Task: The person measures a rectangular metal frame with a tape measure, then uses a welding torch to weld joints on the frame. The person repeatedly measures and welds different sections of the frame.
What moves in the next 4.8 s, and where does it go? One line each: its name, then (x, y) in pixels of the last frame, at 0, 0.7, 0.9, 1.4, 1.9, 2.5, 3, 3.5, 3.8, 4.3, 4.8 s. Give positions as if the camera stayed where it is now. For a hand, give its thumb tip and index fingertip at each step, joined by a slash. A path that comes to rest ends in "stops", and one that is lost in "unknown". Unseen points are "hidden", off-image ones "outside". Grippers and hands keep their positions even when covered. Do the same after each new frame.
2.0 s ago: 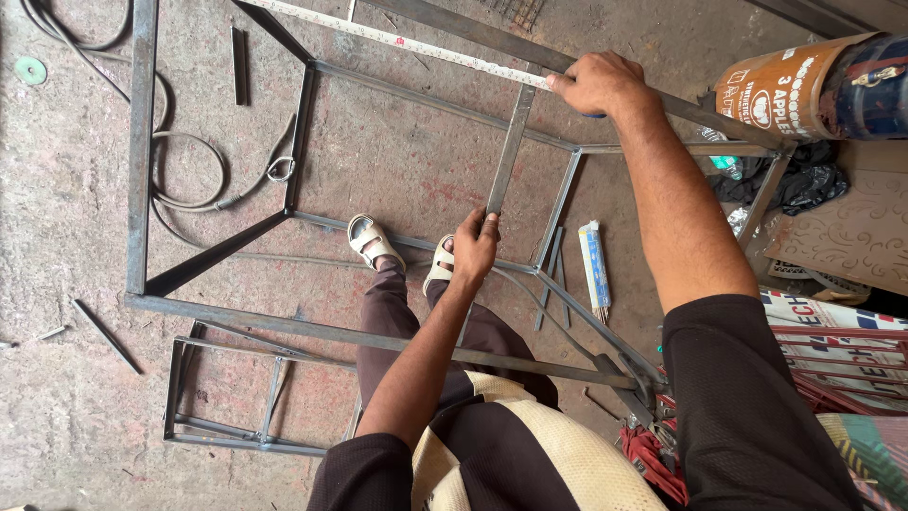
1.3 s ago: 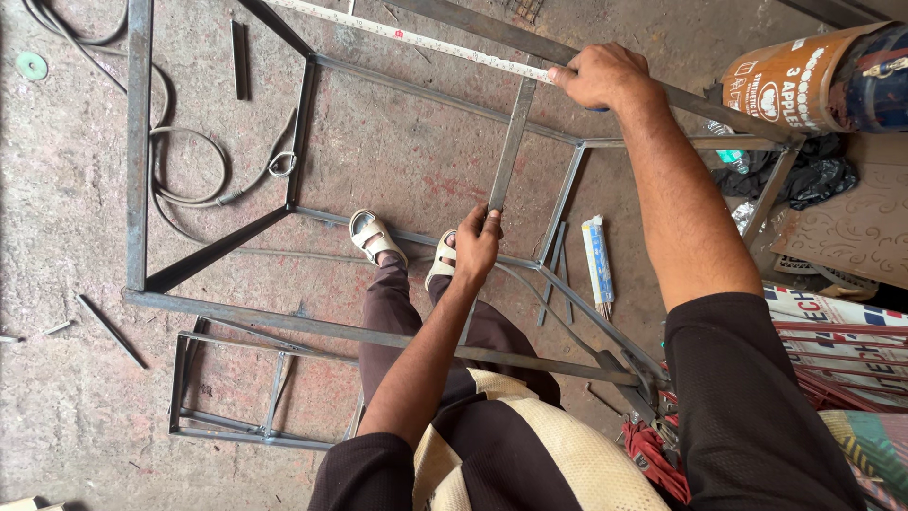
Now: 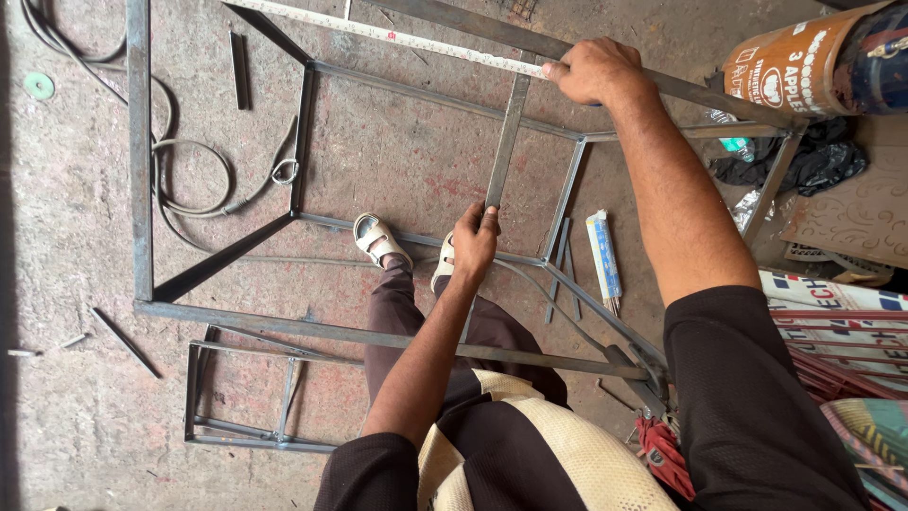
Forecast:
blue tape measure: (592, 92) (532, 154) (550, 142) (528, 97) (459, 53) (460, 57) stops
left hand: (493, 210)/(496, 205) (483, 206)/(490, 208) (481, 206)/(487, 206) (486, 206)/(490, 207) (475, 215)/(487, 211) (491, 218)/(485, 205) stops
right hand: (547, 70)/(564, 81) (565, 127)/(545, 132) (583, 129)/(564, 125) (570, 92)/(552, 84) (491, 50)/(459, 45) (487, 55)/(459, 53) (485, 57)/(463, 51) (489, 63)/(461, 59) (491, 63)/(462, 59) (481, 65)/(464, 56) (482, 65)/(462, 55)

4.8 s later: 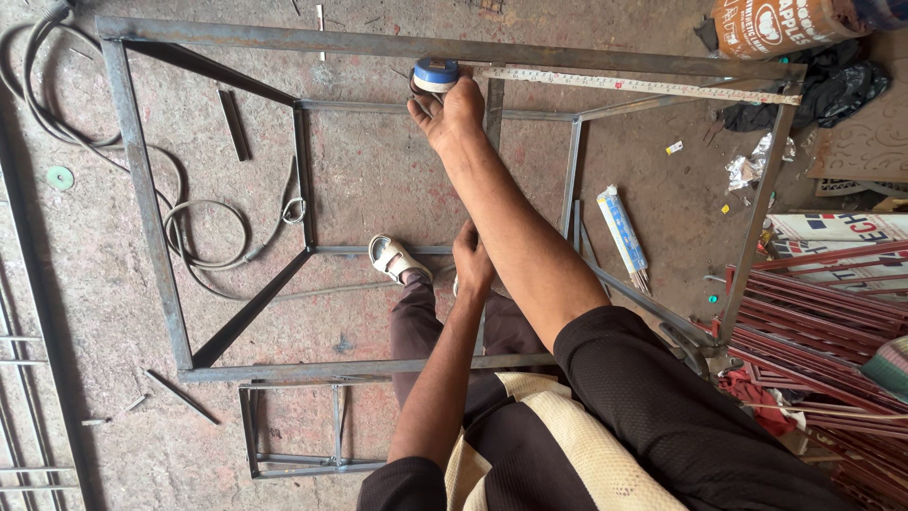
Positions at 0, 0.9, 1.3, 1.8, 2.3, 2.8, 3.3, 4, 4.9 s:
blue tape measure: (436, 75) (437, 76) (436, 76) (437, 75) (439, 73) (437, 74) (436, 73) (435, 73) (543, 152)
right hand: (456, 77)/(435, 70) (458, 79)/(436, 73) (454, 78)/(437, 71) (455, 79)/(434, 72) (455, 78)/(434, 72) (456, 78)/(436, 73) (455, 78)/(434, 71) (454, 78)/(435, 70) (568, 117)/(556, 117)

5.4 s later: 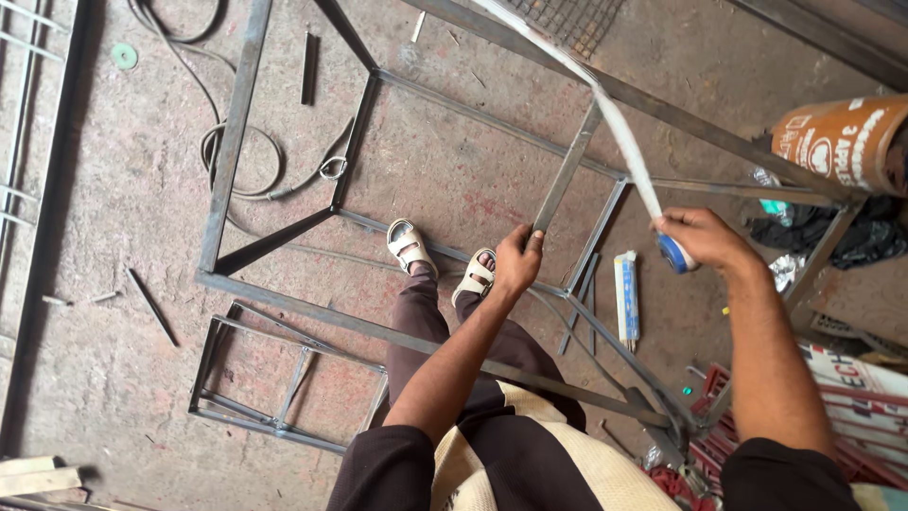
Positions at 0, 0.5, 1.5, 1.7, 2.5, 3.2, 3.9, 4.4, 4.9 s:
blue tape measure: (675, 251) (655, 195) (624, 143) (625, 143) (623, 143) (620, 139) (628, 217) (774, 256) (674, 229)
right hand: (658, 218)/(651, 227) (629, 164)/(635, 170) (600, 104)/(613, 121) (601, 104)/(612, 120) (599, 104)/(609, 117) (642, 88)/(619, 100) (647, 194)/(638, 195) (800, 251)/(784, 242) (705, 217)/(691, 219)

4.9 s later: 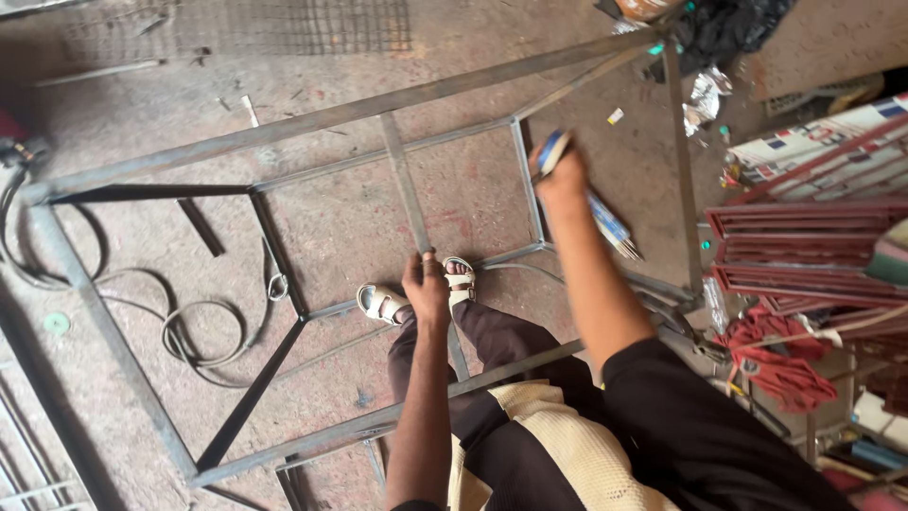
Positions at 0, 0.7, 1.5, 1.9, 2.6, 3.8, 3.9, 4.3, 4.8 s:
blue tape measure: (552, 152) (472, 249) (458, 264) (461, 263) (605, 261) (315, 127) (322, 135) (321, 139) (367, 146)
right hand: (567, 124)/(558, 134) (479, 236)/(464, 238) (449, 265)/(448, 255) (446, 277)/(448, 231) (585, 262)/(585, 253) (351, 104)/(318, 107) (356, 109)/(323, 114) (355, 113)/(323, 120) (398, 108)/(361, 121)

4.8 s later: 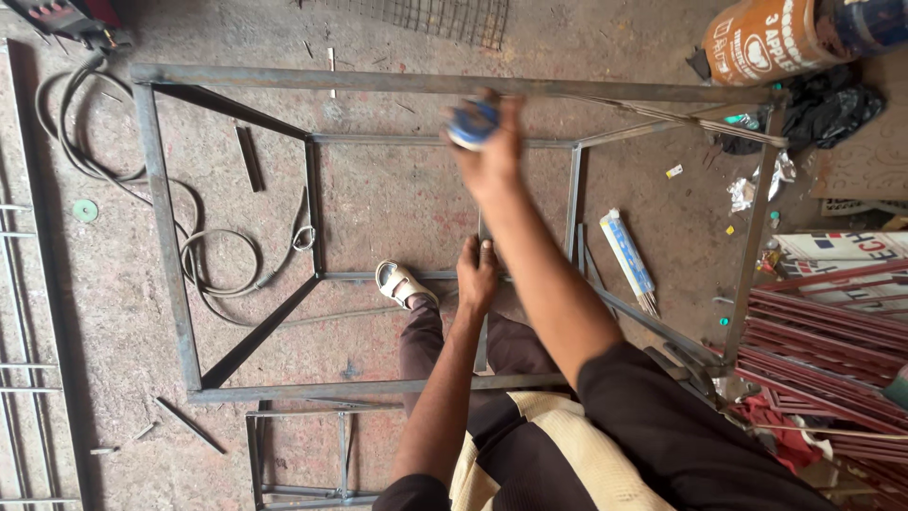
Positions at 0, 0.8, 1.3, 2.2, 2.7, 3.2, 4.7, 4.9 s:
blue tape measure: (474, 124) (504, 131) (508, 123) (515, 113) (515, 111) (514, 109) hidden hidden
flat steel crossbar: (484, 234) (486, 229) (489, 227) (494, 223) (482, 219) (493, 219) (481, 206) (484, 193)
left hand: (488, 240)/(492, 238) (488, 239)/(493, 239) (490, 236)/(494, 238) (484, 318)/(497, 321) (476, 283)/(490, 290) (485, 310)/(495, 320) (494, 296)/(497, 301) (496, 297)/(498, 303)
right hand: (517, 96)/(478, 97) (499, 89)/(492, 108) (498, 88)/(496, 92) (507, 85)/(507, 91) unknown

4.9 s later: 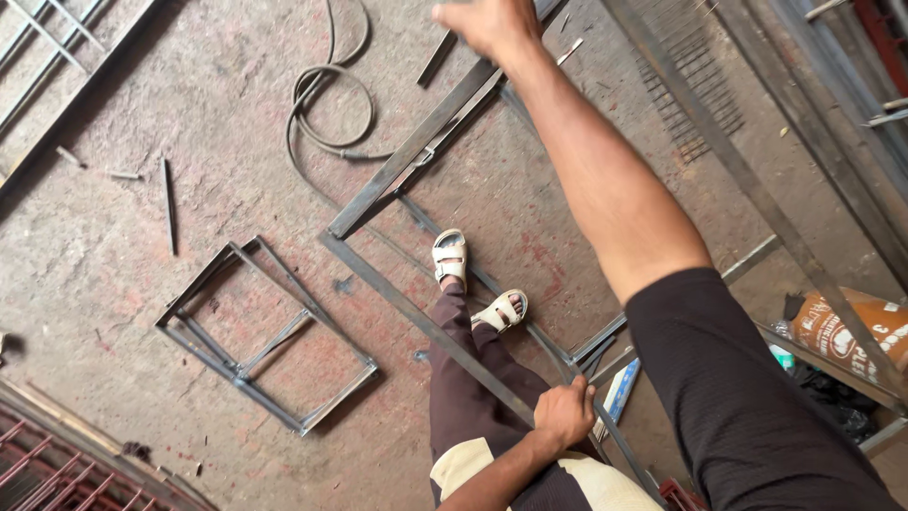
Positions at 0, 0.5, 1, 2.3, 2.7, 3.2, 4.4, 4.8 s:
blue tape measure: hidden (522, 69) (837, 355) hidden hidden hidden (690, 412) (626, 508)
flat steel crossbar: (667, 312) (646, 323) (646, 323) (635, 321) (638, 314) (640, 315) (644, 305) (652, 302)
left hand: (592, 389)/(581, 391) (576, 387)/(568, 388) (578, 381)/(570, 378) (579, 371)/(569, 370) (576, 369)/(566, 376) (578, 370)/(569, 377) (574, 362)/(564, 359) (593, 352)/(581, 350)
right hand: (439, 19)/(470, 8) (512, 48)/(538, 44) (811, 335)/(821, 332) (795, 294)/(799, 301) (802, 289)/(809, 296) (800, 291)/(808, 297) (711, 397)/(691, 394) (656, 495)/(645, 483)

